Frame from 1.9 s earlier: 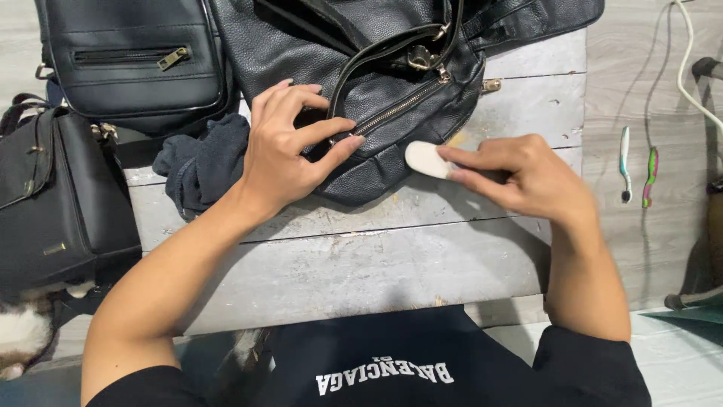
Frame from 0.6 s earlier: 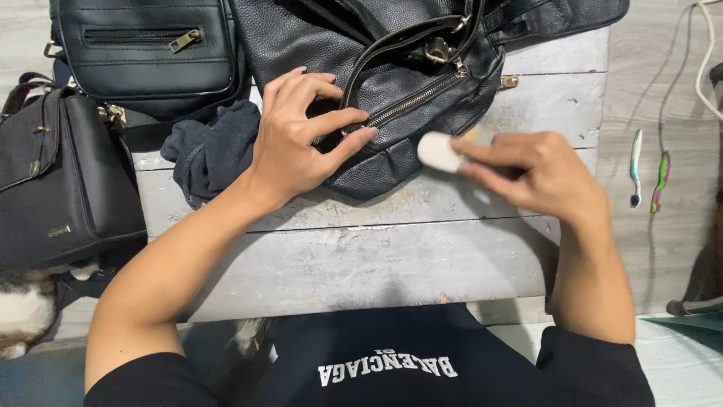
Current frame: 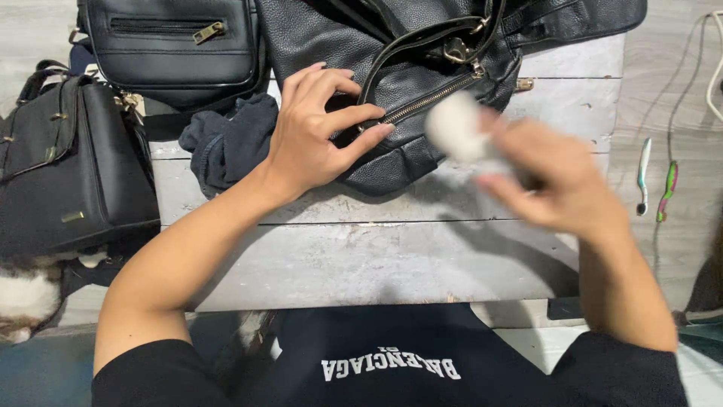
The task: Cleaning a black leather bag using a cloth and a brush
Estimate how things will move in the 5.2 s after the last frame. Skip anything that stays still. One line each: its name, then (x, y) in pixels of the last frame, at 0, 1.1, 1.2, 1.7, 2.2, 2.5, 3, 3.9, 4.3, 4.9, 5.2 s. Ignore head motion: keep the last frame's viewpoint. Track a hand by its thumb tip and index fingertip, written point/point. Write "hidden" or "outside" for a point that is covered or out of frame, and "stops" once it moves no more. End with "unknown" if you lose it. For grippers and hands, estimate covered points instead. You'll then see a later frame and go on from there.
white and grey cleaning brush: (477, 141) (450, 140) (477, 123) (406, 165) (388, 174) (448, 139) (464, 142) (416, 180) (423, 180) (400, 193) (386, 189)
black pebbled leather backpack: (409, 70) (400, 66) (401, 66) (399, 67) (391, 67) (393, 69) (398, 69) (401, 70) (397, 68) (390, 64) (395, 61)
left hand: (388, 129)/(380, 114) (379, 125)/(376, 117) (378, 124)/(376, 118) (375, 121)/(374, 118) (375, 124)/(376, 119) (376, 124)/(377, 116) (379, 118)/(375, 120) (376, 119)/(375, 118) (374, 118)/(373, 120) (371, 129)/(372, 114) (372, 127)/(375, 117)
right hand: (487, 175)/(483, 137) (464, 137)/(430, 142) (494, 122)/(453, 126) (416, 162)/(391, 160) (401, 171)/(371, 168) (441, 143)/(419, 138) (487, 154)/(442, 141) (432, 178)/(399, 179) (447, 186)/(398, 178) (402, 237)/(376, 180) (407, 187)/(366, 180)

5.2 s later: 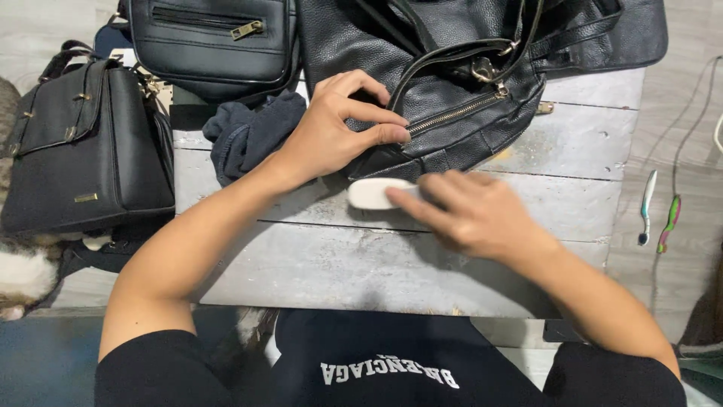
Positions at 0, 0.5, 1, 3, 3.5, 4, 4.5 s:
white and grey cleaning brush: (409, 196) (473, 161) (529, 136) hidden (469, 46) stops
dark navy cloth: (253, 135) (253, 135) (253, 135) (408, 119) (572, 134) (373, 224) (488, 178)
left hand: (404, 133)/(408, 124) (409, 130)/(409, 123) (401, 131)/(396, 96) (449, 124)/(408, 117) (432, 168)/(469, 123) (409, 138)/(426, 130) (407, 140)/(426, 132)
right hand: (431, 195)/(393, 185) (482, 170)/(458, 157) (551, 153)/(528, 130) (469, 123)/(457, 11) (517, 156)/(509, 130) (369, 187)/(360, 185) (504, 152)/(500, 141)

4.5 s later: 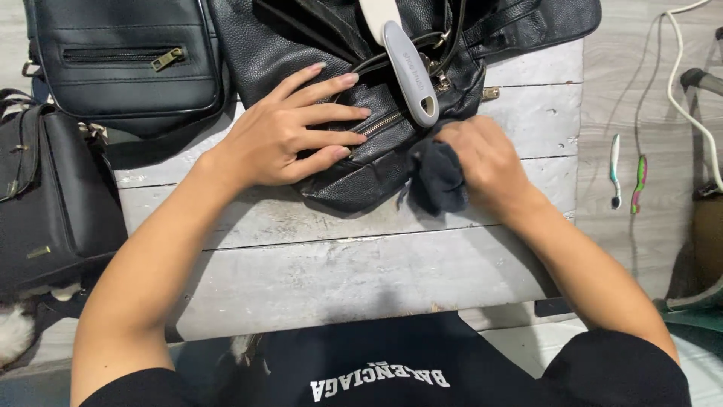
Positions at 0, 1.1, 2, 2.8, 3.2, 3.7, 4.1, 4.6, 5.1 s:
white and grey cleaning brush: (400, 51) (400, 51) (400, 51) (400, 51) (400, 51) (400, 51) (399, 34) (455, 18) (423, 69)
dark navy cloth: (437, 175) (473, 131) (343, 227) (431, 233) (405, 214) (238, 89) (296, 79) (301, 75) (303, 75)
black pebbled leather backpack: (371, 79) (369, 78) (363, 77) (360, 75) stops
left hand: (345, 151)/(364, 139) (345, 150)/(364, 138) (342, 152)/(361, 139) (342, 153)/(360, 134) (391, 259)/(423, 212) (236, 100)/(270, 97) (327, 122)/(314, 75) (317, 100)/(321, 77) (340, 117)/(319, 64)
right hand: (446, 148)/(442, 137) (471, 123)/(473, 105) (343, 217)/(335, 216) (411, 266)/(408, 205) (398, 268)/(393, 182) (456, 118)/(461, 103) (387, 79)/(404, 32) (443, 62)/(442, 50) (429, 60)/(411, 48)

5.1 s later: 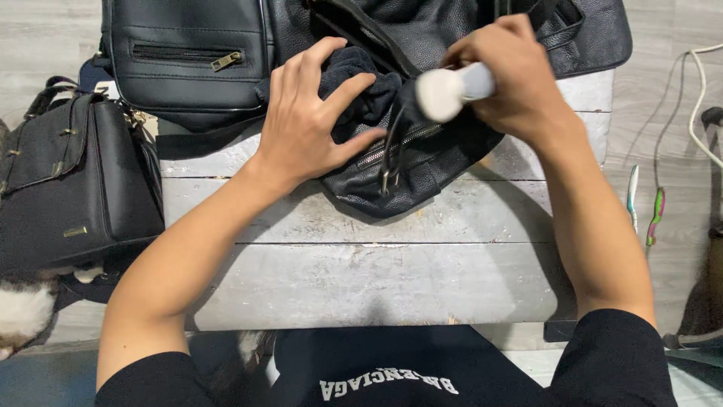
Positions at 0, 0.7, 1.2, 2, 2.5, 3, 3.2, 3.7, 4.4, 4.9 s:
white and grey cleaning brush: (463, 87) (532, 181) (503, 135) (476, 129) (503, 110) (504, 106) (445, 144) (457, 136) (401, 165) (444, 147)
black pebbled leather backpack: (409, 86) (411, 89) (393, 90) (397, 93) (415, 91) (403, 92) (394, 93) (392, 93) (405, 94) (404, 93)
left hand: (383, 125)/(370, 75) (395, 204)/(385, 75) (384, 204)/(382, 83) (365, 141)/(371, 87) (375, 134)/(377, 88) (364, 117)/(374, 88) (363, 116)/(370, 89) (358, 121)/(370, 89) stops
right hand: (469, 79)/(454, 67) (526, 162)/(539, 162) (489, 198)/(506, 130) (472, 127)/(475, 117) (496, 111)/(499, 94) (495, 108)/(499, 94) (447, 144)/(451, 122) (458, 136)/(462, 117) (401, 166)/(407, 147) (442, 150)/(440, 130)

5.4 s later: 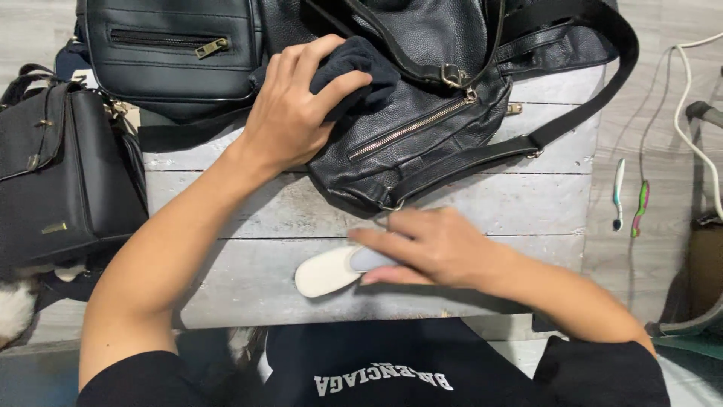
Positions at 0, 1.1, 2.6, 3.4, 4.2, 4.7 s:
white and grey cleaning brush: (356, 262) (354, 243) stops
dark navy cloth: (352, 77) (495, 116) (380, 166) (469, 134) (444, 145) (493, 101)
left hand: (336, 98)/(364, 71) (460, 177)/(479, 130) (327, 93)/(344, 79) (321, 92)/(339, 79) (324, 90)/(341, 78) (348, 107)/(353, 65)
right hand: (365, 279)/(357, 227) (453, 151)/(451, 64) (389, 167)/(356, 138) (473, 137)/(448, 106) (452, 138)/(422, 112) (468, 91)/(481, 59)

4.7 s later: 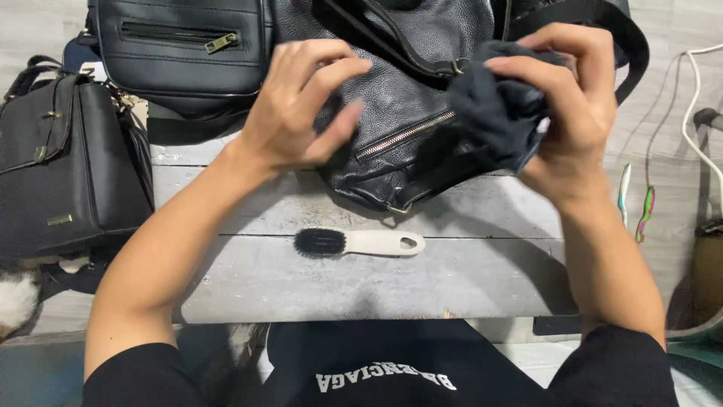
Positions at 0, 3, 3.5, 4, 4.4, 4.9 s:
white and grey cleaning brush: (358, 242) (527, 32) (524, 69) (467, 76) outside (358, 114)
dark navy cloth: (503, 104) (255, 183) stops
black pebbled leather backpack: (411, 79) (413, 84) (417, 93) (412, 89) (408, 86) (404, 81)
right hand: (479, 94)/(493, 62) (488, 73)/(554, 68) (503, 93)/(536, 100) (446, 110)/(492, 87) (361, 6)/outside (363, 118)/(361, 98)

